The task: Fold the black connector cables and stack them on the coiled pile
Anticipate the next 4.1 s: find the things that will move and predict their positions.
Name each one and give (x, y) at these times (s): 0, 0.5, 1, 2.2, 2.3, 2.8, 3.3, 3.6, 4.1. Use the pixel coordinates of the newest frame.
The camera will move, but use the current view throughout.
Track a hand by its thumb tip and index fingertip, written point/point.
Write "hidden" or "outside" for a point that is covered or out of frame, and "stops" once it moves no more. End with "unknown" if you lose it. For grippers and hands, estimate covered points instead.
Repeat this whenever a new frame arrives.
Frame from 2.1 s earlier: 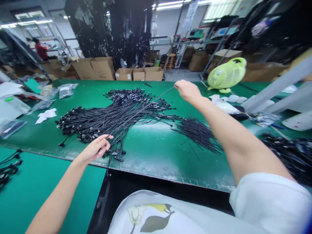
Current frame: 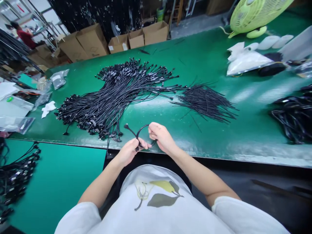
black connector cable: (140, 133) (146, 137) (153, 148) (160, 132) (159, 130) (155, 129) (153, 139) (151, 133) (137, 134)
left hand: (140, 139)/(143, 146) (151, 149)/(150, 153) (153, 146)/(159, 153) (161, 134)/(158, 140) (161, 135)/(159, 141) (153, 136)/(157, 135) (150, 144)/(149, 133) (149, 145)/(147, 130) (130, 130)/(143, 135)
right hand: (148, 124)/(150, 134) (147, 130)/(142, 130) (151, 127)/(150, 129) (214, 99)/(215, 102) (217, 99)/(216, 102) (156, 140)/(155, 142) (152, 146)/(149, 145) (151, 138)/(150, 141) (143, 129)/(143, 131)

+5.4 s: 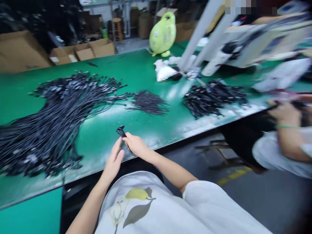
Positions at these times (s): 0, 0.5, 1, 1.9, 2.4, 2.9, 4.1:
black connector cable: hidden hidden hidden outside hidden outside (81, 170)
left hand: (123, 150)/(122, 139) (74, 170)/(70, 163) (69, 174)/(60, 167) outside unknown

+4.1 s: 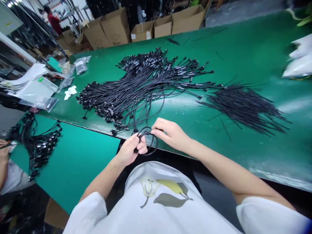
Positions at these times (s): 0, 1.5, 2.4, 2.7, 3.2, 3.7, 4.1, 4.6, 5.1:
black connector cable: (148, 138) (150, 137) (166, 151) (166, 148) (160, 137) (150, 131) (148, 133) (149, 137) (159, 127)
left hand: (139, 137)/(143, 142) (157, 144)/(157, 142) (169, 150)/(170, 153) (171, 149)/(167, 157) (159, 135)/(159, 141) (145, 123)/(148, 126) (145, 123)/(148, 127) (149, 124)/(150, 130) (161, 134)/(159, 138)
right hand: (151, 130)/(152, 131) (151, 125)/(148, 131) (166, 119)/(161, 129) (165, 117)/(161, 129) (164, 123)/(161, 124) (157, 133)/(151, 127) (155, 134)/(149, 130) (153, 138)/(150, 135) (157, 142)/(154, 134)

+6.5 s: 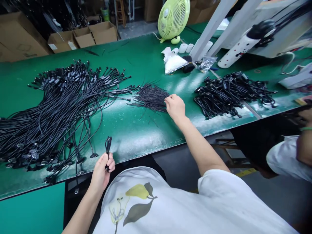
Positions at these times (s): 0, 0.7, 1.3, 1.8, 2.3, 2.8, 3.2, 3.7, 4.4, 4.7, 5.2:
black connector cable: (108, 151) (117, 147) (111, 148) (113, 152) (102, 152) (90, 151) (91, 170) (101, 147) (117, 143) (119, 142) (119, 148)
left hand: (110, 152)/(112, 157) (116, 151)/(121, 147) (110, 154)/(114, 145) (110, 158)/(114, 149) (112, 165)/(113, 148) (79, 151)/(97, 143) (74, 155)/(100, 154) (105, 157)/(107, 146) (118, 148)/(122, 147) (121, 148)/(123, 148) (117, 147)/(124, 148)
right hand: (165, 101)/(163, 102) (154, 109)/(153, 110) (116, 156)/(116, 157) (111, 164)/(107, 160) (111, 165)/(115, 163) (94, 151)/(101, 155) (96, 166)/(103, 167) (102, 152)/(110, 158) (117, 144)/(117, 142) (118, 133)/(121, 129) (119, 137)/(114, 130)

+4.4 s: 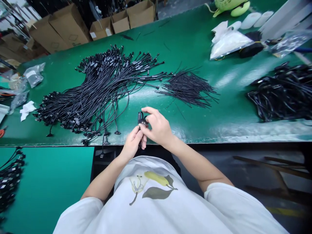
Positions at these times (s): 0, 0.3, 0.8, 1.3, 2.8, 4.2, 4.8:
black connector cable: (141, 124) (144, 123) (142, 129) (135, 128) (141, 126) (142, 125) (144, 128)
left hand: (142, 128)/(145, 129) (145, 128)/(147, 130) (141, 128)/(147, 130) (134, 124)/(137, 125) (140, 132)/(144, 129) (140, 130)/(142, 135) (144, 129)/(144, 133)
right hand: (142, 124)/(142, 123) (145, 115)/(147, 112) (144, 118)/(140, 112) (147, 121)/(143, 117) (138, 131)/(132, 119) (136, 123)/(135, 124) (146, 117)/(140, 113)

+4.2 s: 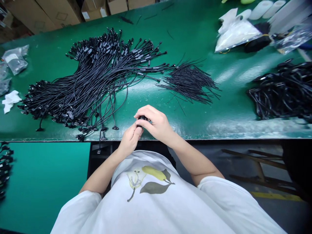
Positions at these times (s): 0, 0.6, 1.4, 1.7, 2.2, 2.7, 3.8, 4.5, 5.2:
black connector cable: (143, 121) (145, 125) (168, 107) hidden hidden hidden hidden hidden hidden
black connector cable: hidden hidden hidden hidden hidden hidden (96, 115) (101, 111) (119, 122)
left hand: (141, 127)/(143, 131) (146, 126)/(145, 130) (143, 119)/(145, 111) (118, 120)/(112, 109) (100, 105)/(94, 96) (95, 98)/(92, 94) (79, 112)/(84, 110) (73, 115)/(79, 105) (107, 120)/(114, 130)
right hand: (137, 119)/(135, 120) (148, 113)/(141, 108) (183, 116)/(178, 106) outside (156, 92)/(153, 88) (130, 62)/(130, 57) (110, 113)/(116, 112) (133, 119)/(133, 120) (114, 111)/(120, 118)

